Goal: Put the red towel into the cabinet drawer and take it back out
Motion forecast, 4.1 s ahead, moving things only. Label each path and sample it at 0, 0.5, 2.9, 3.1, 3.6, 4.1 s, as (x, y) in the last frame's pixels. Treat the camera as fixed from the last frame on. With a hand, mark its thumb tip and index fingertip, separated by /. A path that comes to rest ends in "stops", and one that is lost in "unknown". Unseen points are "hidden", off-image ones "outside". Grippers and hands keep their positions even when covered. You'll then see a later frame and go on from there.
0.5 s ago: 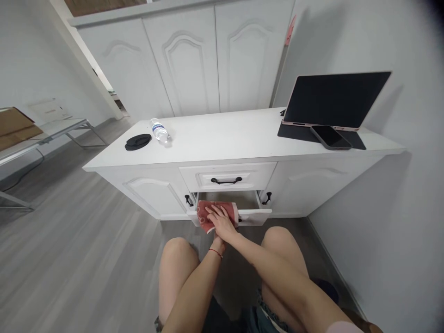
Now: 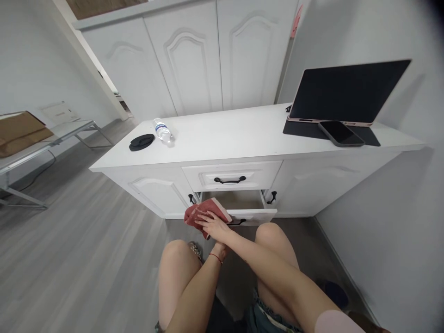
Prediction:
red towel with white lettering: (206, 215) (232, 213) (228, 224) (243, 223) (276, 215) hidden
right hand: (206, 230)/(202, 232) (230, 229)/(223, 227) (240, 218)/(241, 213) (251, 218)/(252, 212) (280, 213)/(279, 206) unknown

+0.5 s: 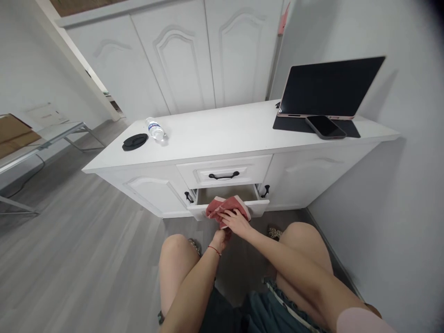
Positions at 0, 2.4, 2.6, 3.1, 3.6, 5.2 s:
red towel with white lettering: (228, 208) (224, 218) (238, 216) (268, 207) hidden (254, 211)
white drawer with black handle: (228, 205) (228, 205) (228, 205) (227, 207) (226, 203) (227, 194)
left hand: (228, 224)/(229, 221) (208, 215)/(205, 212) (215, 216)/(212, 212) (227, 211)/(223, 209) (226, 207)/(224, 207) (238, 198)/(252, 205)
right hand: (226, 223)/(219, 221) (235, 212)/(236, 207) (246, 211)/(247, 205) (272, 205)/(272, 198) unknown

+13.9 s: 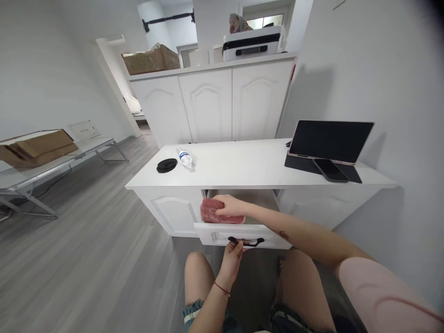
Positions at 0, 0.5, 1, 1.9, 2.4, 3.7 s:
red towel with white lettering: (219, 211) (223, 218) (273, 220) (263, 236) (215, 228) (306, 227)
white drawer with black handle: (244, 233) (250, 220) (244, 220) stops
left hand: (244, 241)/(243, 243) (228, 218)/(229, 217) (242, 228)/(238, 233) (241, 231)/(236, 235) (213, 258)/(210, 260) (243, 224)/(237, 229)
right hand: (217, 214)/(211, 208) (219, 233)/(214, 231) (270, 234)/(262, 233) (265, 246)/(250, 241) (214, 239)/(201, 235) (306, 240)/(294, 237)

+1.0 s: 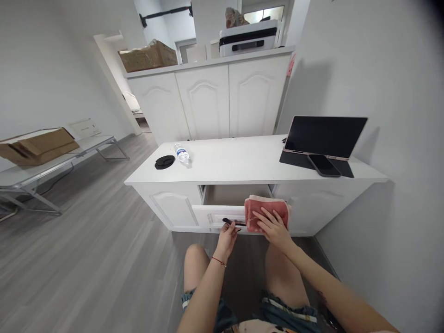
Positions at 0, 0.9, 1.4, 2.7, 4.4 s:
red towel with white lettering: (266, 214) (257, 229) (211, 222) (297, 220) hidden
white drawer with black handle: (238, 214) (240, 213) (240, 213) (237, 211) (235, 195)
left hand: (236, 221)/(232, 226) (234, 223)/(230, 227) (208, 248)/(205, 251) (237, 217)/(231, 222) unknown
right hand: (262, 226)/(256, 226) (259, 239)/(245, 234) (210, 232)/(197, 228) (297, 232)/(286, 230) unknown

